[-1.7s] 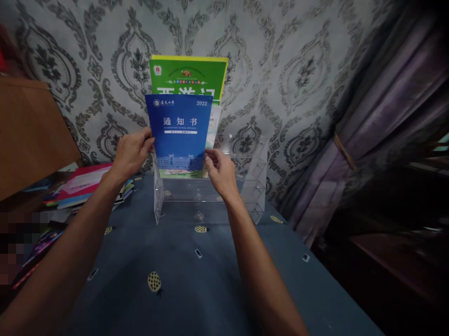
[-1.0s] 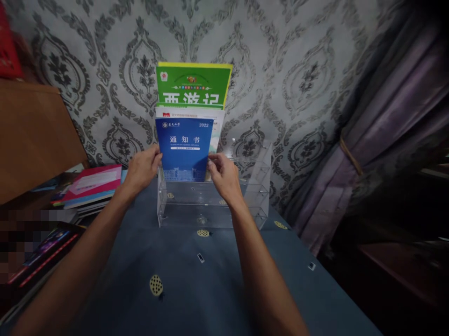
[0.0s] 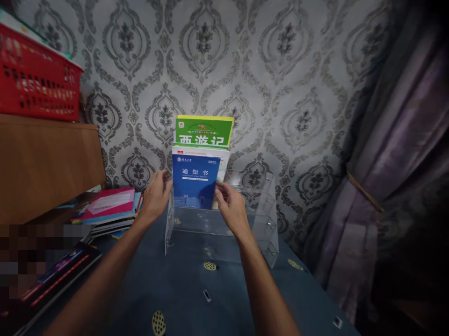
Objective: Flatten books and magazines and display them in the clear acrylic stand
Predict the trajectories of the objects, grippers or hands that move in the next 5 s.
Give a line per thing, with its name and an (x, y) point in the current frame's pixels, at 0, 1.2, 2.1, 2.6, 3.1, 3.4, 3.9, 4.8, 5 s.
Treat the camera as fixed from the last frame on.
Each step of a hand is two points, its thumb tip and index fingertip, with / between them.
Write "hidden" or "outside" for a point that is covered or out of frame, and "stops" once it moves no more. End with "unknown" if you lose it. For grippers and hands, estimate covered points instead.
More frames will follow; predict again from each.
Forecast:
left hand: (170, 180)/(170, 172) (168, 192)/(174, 180) (169, 192)/(175, 180) (169, 192)/(175, 180) (169, 192)/(176, 181) (169, 192)/(176, 180) (179, 190)/(173, 183) (174, 190)/(173, 186) (173, 191)/(173, 185)
right hand: (215, 190)/(211, 183) (214, 195)/(211, 192) (215, 196)/(210, 195) (215, 197)/(210, 197) (215, 196)/(209, 197) (212, 197)/(207, 204) (213, 196)/(210, 192) stops

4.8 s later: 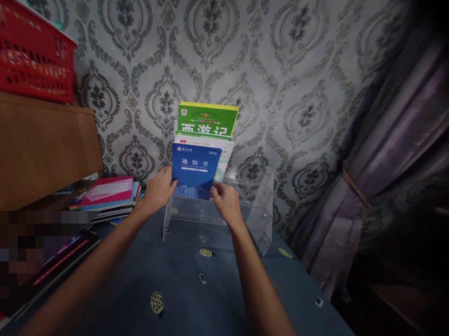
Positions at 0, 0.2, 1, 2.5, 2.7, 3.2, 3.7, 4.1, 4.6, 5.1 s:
red and black folk culture book with mask cover: (48, 257) (48, 257) (48, 257) (17, 264) (11, 268) (11, 295) (80, 317) (148, 316) (163, 310) (161, 311)
left hand: (175, 180)/(173, 176) (174, 180)/(173, 174) (172, 179)/(174, 170) (82, 257)/(69, 234) (77, 258)/(69, 240) (80, 264)/(88, 263) (131, 305)/(139, 279) (185, 328)/(190, 294) (150, 266)/(154, 251) (141, 266)/(149, 258)
right hand: (212, 188)/(209, 185) (214, 187)/(210, 185) (213, 184)/(219, 170) outside/(100, 315) outside/(101, 314) outside/(103, 303) (148, 269)/(148, 258) (188, 277)/(190, 260) (194, 274)/(196, 253) (128, 324)/(133, 289)

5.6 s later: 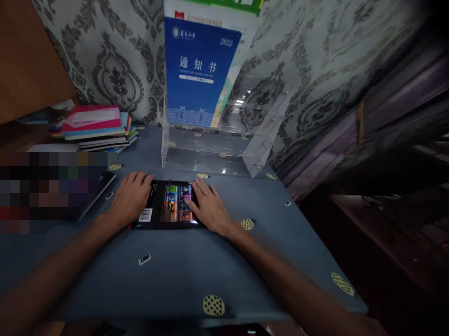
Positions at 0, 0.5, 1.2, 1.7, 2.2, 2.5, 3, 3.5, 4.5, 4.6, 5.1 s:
left hand: (150, 186)/(154, 179) (180, 219)/(184, 198) (161, 206)/(166, 191) (164, 213)/(167, 192) (172, 231)/(176, 203) (154, 194)/(163, 188) (125, 211)/(134, 197) (116, 208)/(122, 198) (132, 218)/(138, 202) (132, 218)/(138, 202) (133, 219)/(140, 209)
right hand: (182, 198)/(188, 182) (186, 198)/(190, 183) (168, 237)/(168, 206) (189, 257)/(179, 226) (189, 235)/(186, 209) (173, 209)/(170, 195) (163, 215)/(156, 204) (131, 233)/(118, 223) (135, 224)/(134, 206) (136, 224)/(136, 201) (168, 206)/(172, 185)

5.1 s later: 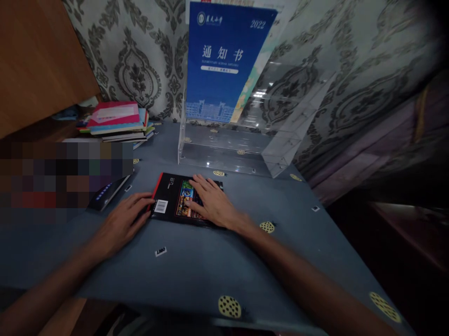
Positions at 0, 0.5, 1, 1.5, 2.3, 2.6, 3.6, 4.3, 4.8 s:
red and black folk culture book with mask cover: (188, 200) (190, 200) (186, 199) (196, 181) (190, 188) (198, 193) (196, 197) (196, 204) (197, 205)
left hand: (150, 212)/(157, 203) (178, 227)/(178, 204) (191, 223)/(194, 208) (187, 183)/(182, 190) (172, 167)/(176, 170) (178, 175)/(182, 180) (177, 177)/(177, 179) (176, 190)/(182, 186) (169, 184)/(173, 169)
right hand: (183, 202)/(188, 181) (201, 206)/(201, 186) (201, 203)/(201, 186) (222, 187)/(208, 191) (219, 193)/(209, 196) (219, 189)/(209, 190) (214, 194)/(205, 198) (216, 192)/(224, 207) (168, 202)/(166, 193)

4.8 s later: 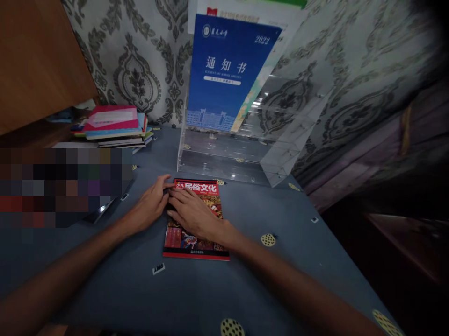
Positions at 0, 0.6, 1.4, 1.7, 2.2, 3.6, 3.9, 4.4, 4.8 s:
left hand: (167, 194)/(172, 177) (171, 198)/(177, 183) (175, 205)/(184, 191) (182, 205)/(188, 195) (212, 220)/(220, 209) (190, 203)/(198, 200) (180, 197)/(186, 187) (181, 188)/(176, 174) (180, 185)/(186, 181)
right hand: (166, 213)/(164, 202) (179, 203)/(166, 193) (206, 197)/(204, 184) (216, 194)/(208, 185) (217, 193)/(207, 185) (207, 205)/(207, 189) (188, 227)/(196, 197) (188, 227)/(196, 198) (209, 205)/(222, 178)

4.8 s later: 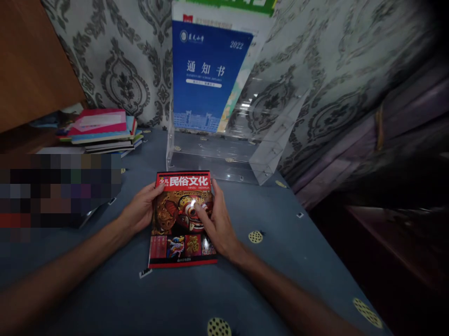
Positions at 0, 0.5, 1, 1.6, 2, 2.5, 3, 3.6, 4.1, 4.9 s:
red and black folk culture book with mask cover: (183, 217) (179, 222) (179, 232) (177, 220) (173, 223) (173, 224) (174, 223) (174, 223) (169, 226) (171, 227)
left hand: (168, 186)/(174, 182) (160, 179)/(173, 181) (163, 180)/(180, 185) (162, 178)/(162, 180) (170, 196)/(177, 185) (179, 204)/(189, 195) (182, 194)/(198, 186) (191, 210)/(206, 210) (202, 206)/(194, 199) (204, 214)/(196, 195)
right hand: (195, 205)/(208, 178) (195, 206)/(181, 212) (204, 226)/(180, 221) (198, 201)/(191, 213) (190, 206)/(183, 212) (199, 201)/(196, 198) (199, 204)/(197, 198) (201, 202)/(198, 197) (200, 205)/(198, 194) (200, 201)/(198, 198)

